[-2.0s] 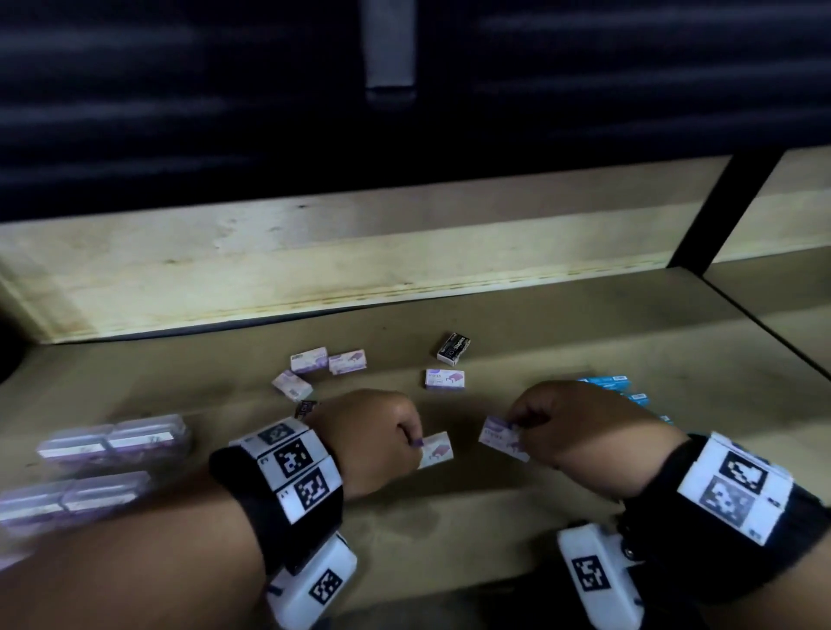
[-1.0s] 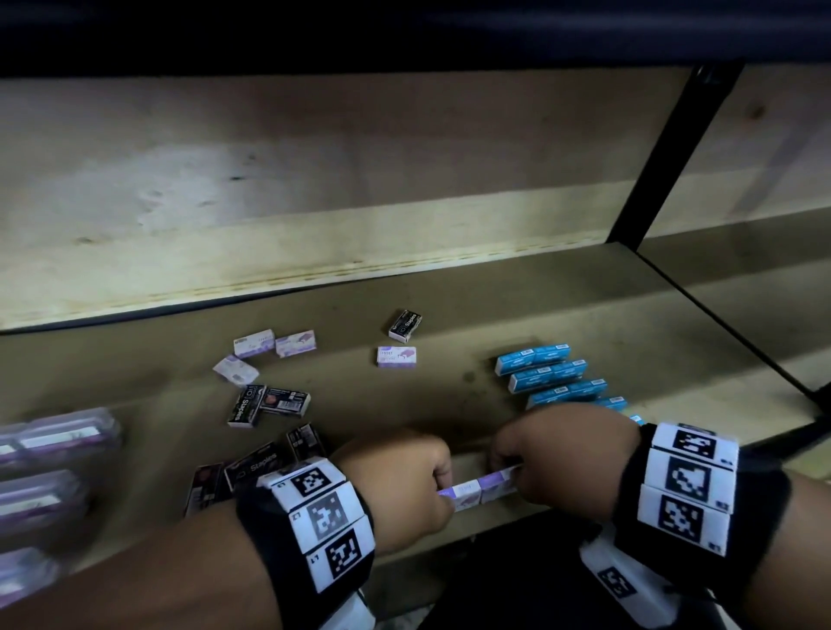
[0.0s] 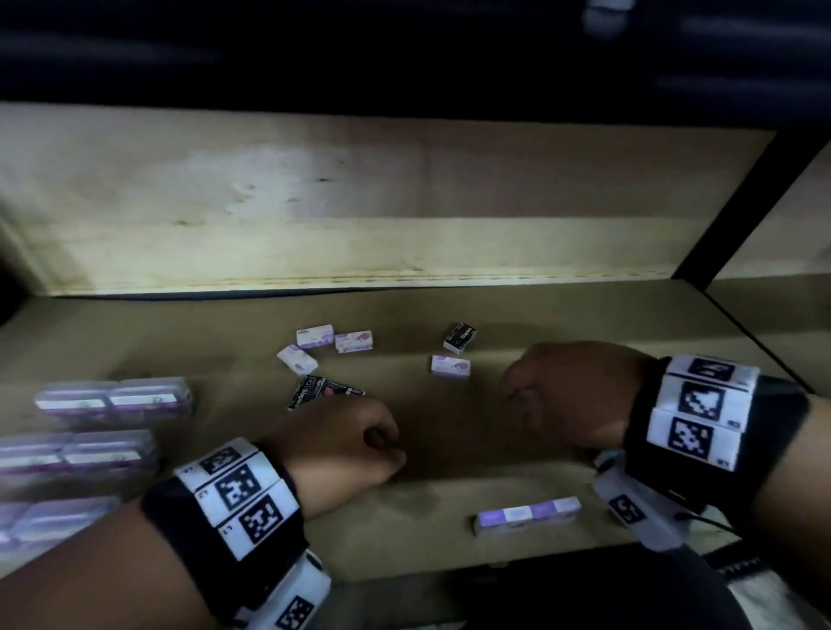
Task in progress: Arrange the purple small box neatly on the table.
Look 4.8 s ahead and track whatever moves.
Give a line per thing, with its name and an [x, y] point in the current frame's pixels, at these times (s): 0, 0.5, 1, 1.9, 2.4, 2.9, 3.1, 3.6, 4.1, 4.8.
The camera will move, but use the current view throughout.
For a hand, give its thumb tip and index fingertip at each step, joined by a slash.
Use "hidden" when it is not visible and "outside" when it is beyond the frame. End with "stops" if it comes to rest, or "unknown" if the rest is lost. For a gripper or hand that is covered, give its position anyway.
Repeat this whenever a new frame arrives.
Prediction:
small purple and white box: [451, 366] [449, 366] [447, 370] [434, 366] [441, 376] [451, 381] [454, 382] [461, 378] [476, 373] [518, 444]
small purple and white box: [297, 360] [297, 360] [297, 360] [297, 360] [303, 362] [305, 362] [301, 363] [311, 350] [375, 367] [467, 452]
left hand: [406, 457]/[406, 433] [316, 445]/[320, 421] [300, 441]/[311, 419] [303, 388]/[306, 389] [299, 358]/[296, 351] [308, 363]/[306, 356] [306, 365]/[302, 355] [318, 345]/[292, 364] [372, 360]/[362, 385] [464, 442]/[466, 449]
right hand: [514, 421]/[501, 409] [459, 379]/[456, 365] [453, 371]/[454, 365] [437, 367]/[450, 366] [443, 376]/[462, 371] [448, 382]/[466, 378] [451, 384]/[472, 378] [467, 381]/[473, 374] [485, 376]/[489, 364] [531, 440]/[516, 427]

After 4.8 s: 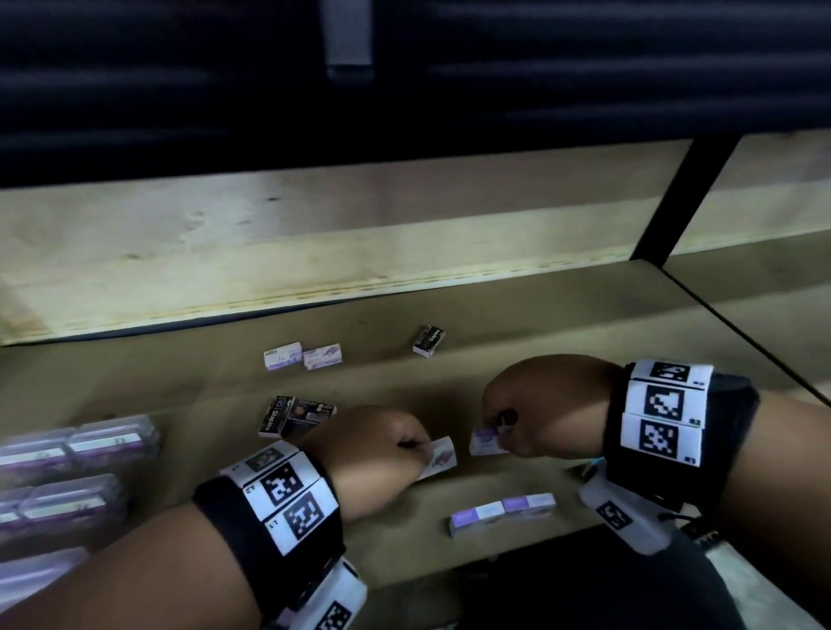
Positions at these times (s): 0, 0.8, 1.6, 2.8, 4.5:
small purple and white box: [488, 442] [503, 474] [505, 474] [508, 477] [517, 473]
small purple and white box: [438, 456] [472, 483] [476, 480] [473, 482] [467, 484]
left hand: [433, 446]/[438, 453] [471, 477]/[463, 465] [468, 499]/[454, 476] [457, 502]/[449, 479] [258, 457]/[266, 441]
right hand: [499, 436]/[485, 424] [518, 473]/[507, 464] [537, 492]/[519, 464] [518, 491]/[495, 461] [330, 361]/[329, 350]

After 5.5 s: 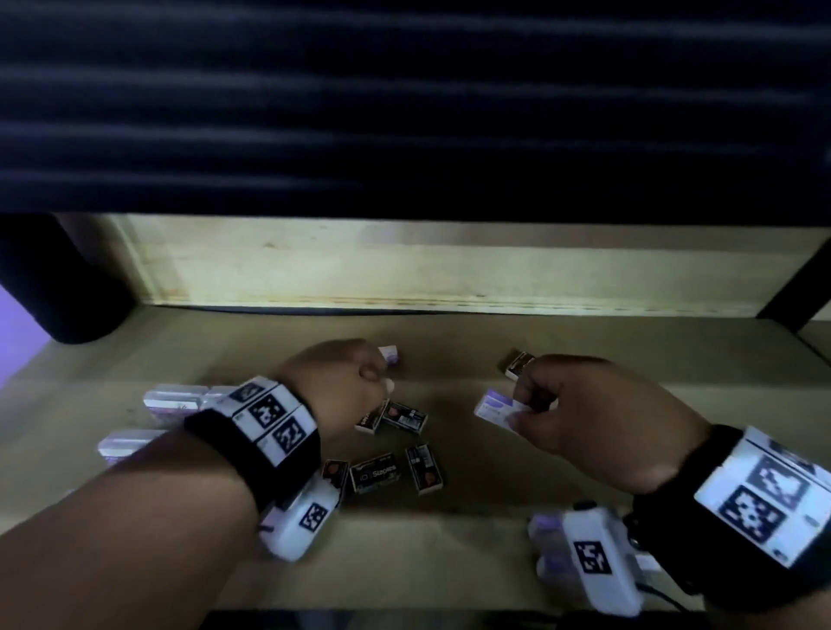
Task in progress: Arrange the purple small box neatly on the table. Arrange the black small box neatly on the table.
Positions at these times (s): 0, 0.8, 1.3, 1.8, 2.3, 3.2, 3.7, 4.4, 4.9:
small purple and white box: [499, 409] [539, 426] [537, 428] [546, 429] [585, 427] [599, 488] [591, 496] stops
small purple and white box: [387, 355] [383, 356] [387, 376] [387, 357] [435, 374] [549, 490] [548, 493] [541, 492] [541, 492]
left hand: [391, 379]/[381, 375] [369, 356]/[373, 343] [402, 367]/[376, 366] [385, 357]/[366, 358] [419, 371]/[424, 373] [528, 481]/[541, 474] [524, 484]/[541, 479] [432, 453]/[436, 441] [349, 464]/[363, 443]
right hand: [509, 416]/[523, 404] [549, 432]/[563, 423] [547, 435]/[565, 427] [556, 436]/[571, 426] [597, 430]/[610, 431] [626, 488]/[610, 476] [617, 501]/[596, 482] [598, 414]/[573, 391] [540, 361]/[514, 342]

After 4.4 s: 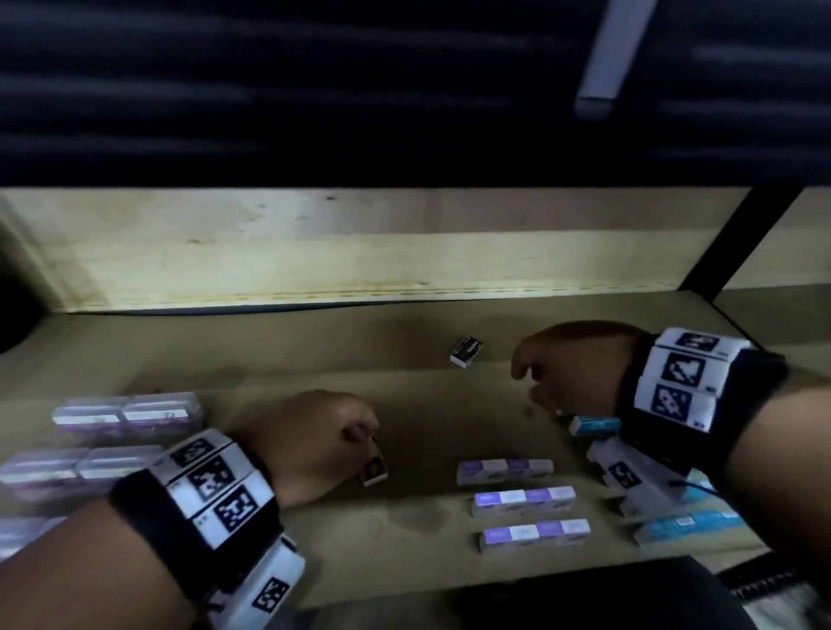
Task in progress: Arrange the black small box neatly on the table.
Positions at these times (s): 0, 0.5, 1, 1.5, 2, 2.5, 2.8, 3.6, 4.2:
small black staples box: [465, 351] [466, 349] [460, 353] [447, 331] [367, 448] [373, 485] [378, 480] [363, 519] [365, 527]
small black staples box: [272, 487] [272, 487] [272, 487] [270, 481] [277, 487] [291, 510] [297, 504] [319, 529] [323, 534]
left hand: [371, 443]/[376, 432] [283, 463]/[299, 441] [268, 495]/[277, 454] [271, 500]/[283, 459] [298, 509]/[278, 479] [262, 514]/[285, 482] [286, 491]/[293, 475] [308, 516]/[321, 496] [312, 523]/[326, 497]
right hand: [531, 390]/[509, 370] [480, 343]/[456, 327] [471, 344]/[471, 356] [448, 339]/[454, 330] [371, 467]/[361, 441] [375, 490]/[375, 458] [382, 486]/[379, 461] [374, 514]/[369, 490] [376, 518]/[367, 493]

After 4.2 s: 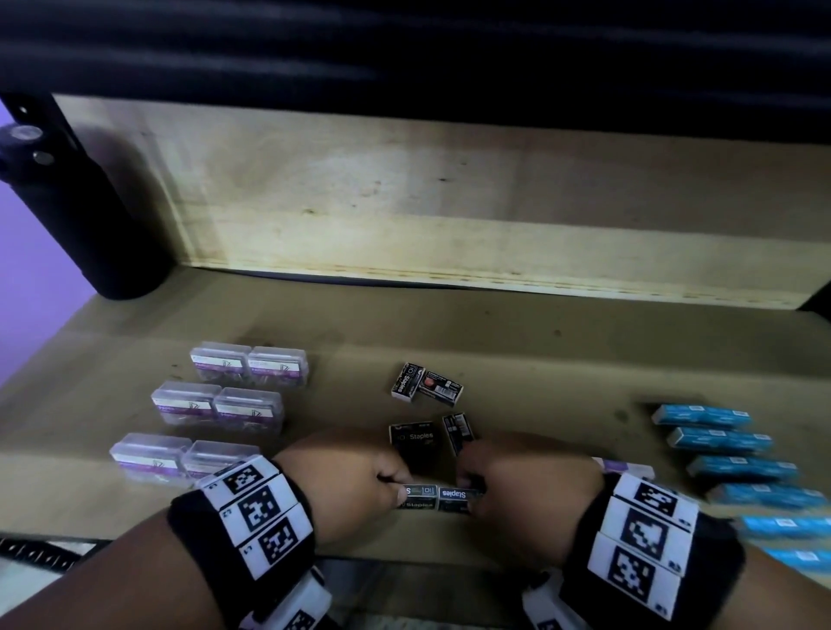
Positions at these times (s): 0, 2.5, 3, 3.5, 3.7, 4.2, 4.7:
small black staples box: [413, 436] hidden hidden [413, 438] [413, 442] [416, 450] [424, 461]
small black staples box: [458, 431] [451, 427] [464, 451] [463, 438] [472, 426] [478, 435] [459, 462]
right hand: [472, 492]/[463, 468] [450, 446]/[449, 419] [479, 448]/[470, 419] [474, 433]/[475, 426] [484, 406]/[499, 418] [488, 419]/[483, 426] [490, 454]/[493, 462]

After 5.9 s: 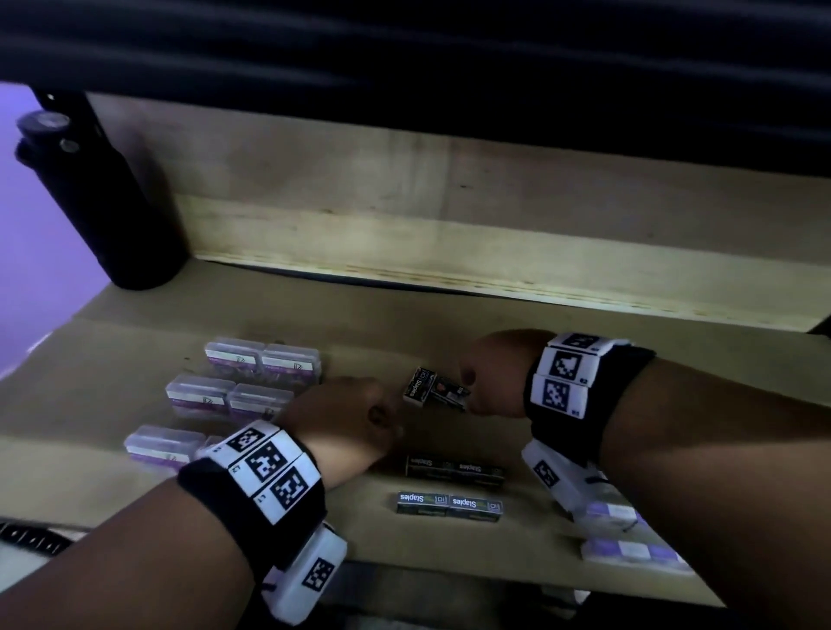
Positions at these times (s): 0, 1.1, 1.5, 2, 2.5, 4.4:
small black staples box: [451, 394] [469, 386] [507, 391] [520, 410] [518, 418] [475, 438]
small black staples box: [419, 386] [419, 386] [428, 384] [426, 384] [417, 387] [443, 436]
left hand: [405, 428]/[399, 417] [400, 423]/[412, 411] [421, 394]/[415, 398] [426, 395]/[424, 369] [416, 405]/[410, 391] [431, 419]/[427, 418]
right hand: [463, 397]/[467, 383] [481, 377]/[497, 383] [517, 391]/[519, 398] [531, 407]/[526, 413] [530, 416]/[521, 421] [494, 436]/[508, 438]

